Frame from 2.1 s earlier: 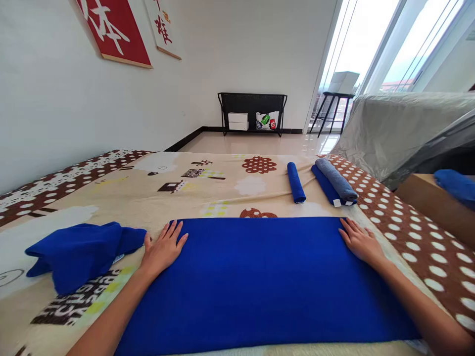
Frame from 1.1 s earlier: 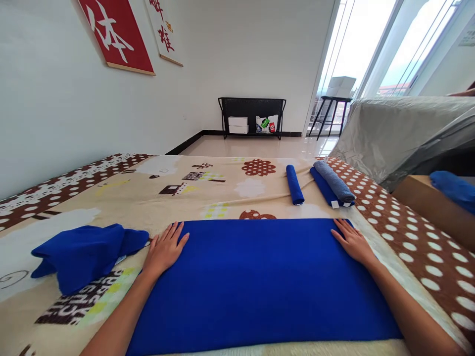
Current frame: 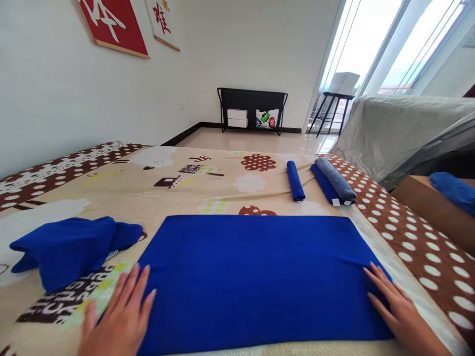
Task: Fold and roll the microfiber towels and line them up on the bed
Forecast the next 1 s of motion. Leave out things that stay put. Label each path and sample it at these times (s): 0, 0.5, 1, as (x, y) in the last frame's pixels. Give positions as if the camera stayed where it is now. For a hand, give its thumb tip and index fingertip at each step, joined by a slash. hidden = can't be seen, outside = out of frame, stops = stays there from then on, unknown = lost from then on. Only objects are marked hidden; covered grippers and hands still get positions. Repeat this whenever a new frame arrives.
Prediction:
right hand: (363, 293)/(358, 266) (340, 258)/(333, 241) (270, 236)/(265, 222)

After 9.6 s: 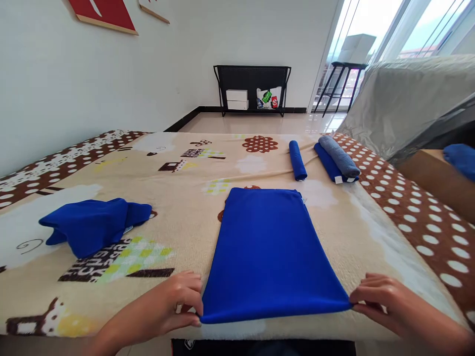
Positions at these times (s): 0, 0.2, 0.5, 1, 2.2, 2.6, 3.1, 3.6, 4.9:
blue microfiber towel: (270, 247) (271, 251) (271, 253) (268, 249) (269, 247) (268, 247) (261, 231) stops
left hand: (202, 325)/(197, 327) (203, 336)/(203, 336) (212, 328)/(211, 320) (234, 194)/(230, 192) (234, 193)/(231, 194) (236, 197)/(232, 195) (225, 180)/(221, 176) (256, 200)/(257, 188) (212, 285)/(204, 294)
right hand: (353, 305)/(354, 314) (350, 311)/(357, 324) (338, 297)/(334, 291) (293, 191)/(296, 192) (299, 194)/(299, 195) (296, 196)/(299, 196) (283, 178)/(286, 177) (284, 180)/(287, 177) (323, 277)/(331, 283)

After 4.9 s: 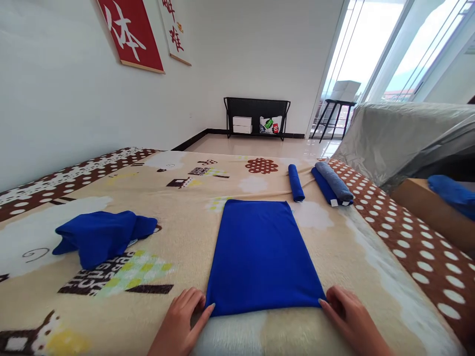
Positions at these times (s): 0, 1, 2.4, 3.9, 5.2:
left hand: (212, 303)/(203, 312) (194, 323)/(194, 325) (244, 249)/(250, 228) (246, 217)/(245, 205) (198, 323)/(217, 313)
right hand: (321, 300)/(330, 309) (334, 310)/(336, 316) (275, 248)/(268, 235) (270, 218)/(271, 207) (332, 316)/(313, 295)

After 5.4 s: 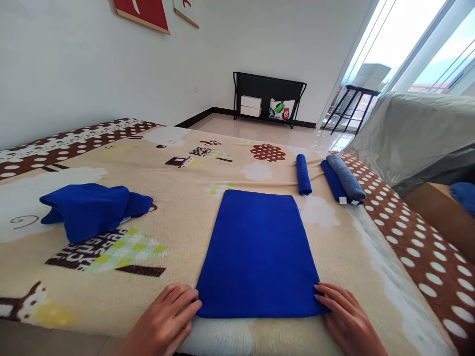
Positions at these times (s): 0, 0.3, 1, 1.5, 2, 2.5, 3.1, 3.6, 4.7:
blue microfiber towel: (260, 250) (258, 249) (259, 245) (261, 245) (259, 244) (259, 245) (259, 243) (258, 245) (259, 239)
left hand: (185, 311)/(204, 307) (180, 308)/(195, 306) (195, 293)/(198, 290) (195, 295)/(209, 293) (196, 292)/(207, 290) (230, 317)/(245, 288) (195, 306)/(213, 289) (196, 296)/(214, 287) (205, 276)/(216, 264)
right hand: (328, 312)/(314, 299) (329, 314)/(320, 308) (321, 295)/(325, 298) (325, 300)/(326, 289) (229, 355)/(227, 304) (229, 335)/(226, 288) (320, 319)/(307, 291) (318, 304)/(307, 293) (309, 282)/(304, 274)

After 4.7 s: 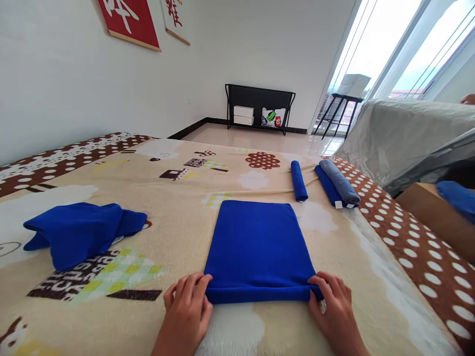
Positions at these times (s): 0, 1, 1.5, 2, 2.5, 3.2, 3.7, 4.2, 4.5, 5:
blue microfiber towel: (259, 251) (259, 251) (258, 251) (258, 250) (260, 251) (258, 246) (257, 242) stops
left hand: (205, 296)/(216, 281) (235, 294)/(246, 277) (250, 300)/(260, 275) (252, 291)/(261, 265) (206, 294)/(217, 274) (217, 282)/(227, 282) (230, 277)/(238, 257) (236, 273)/(239, 252) (240, 271)/(251, 252) (228, 261)/(234, 243)
right hand: (313, 293)/(307, 285) (290, 294)/(281, 282) (269, 301)/(262, 277) (280, 293)/(269, 271) (322, 288)/(315, 269) (314, 281)/(303, 279) (299, 274)/(289, 259) (290, 270)/(285, 252) (287, 275)/(275, 258) (291, 260)/(287, 246)

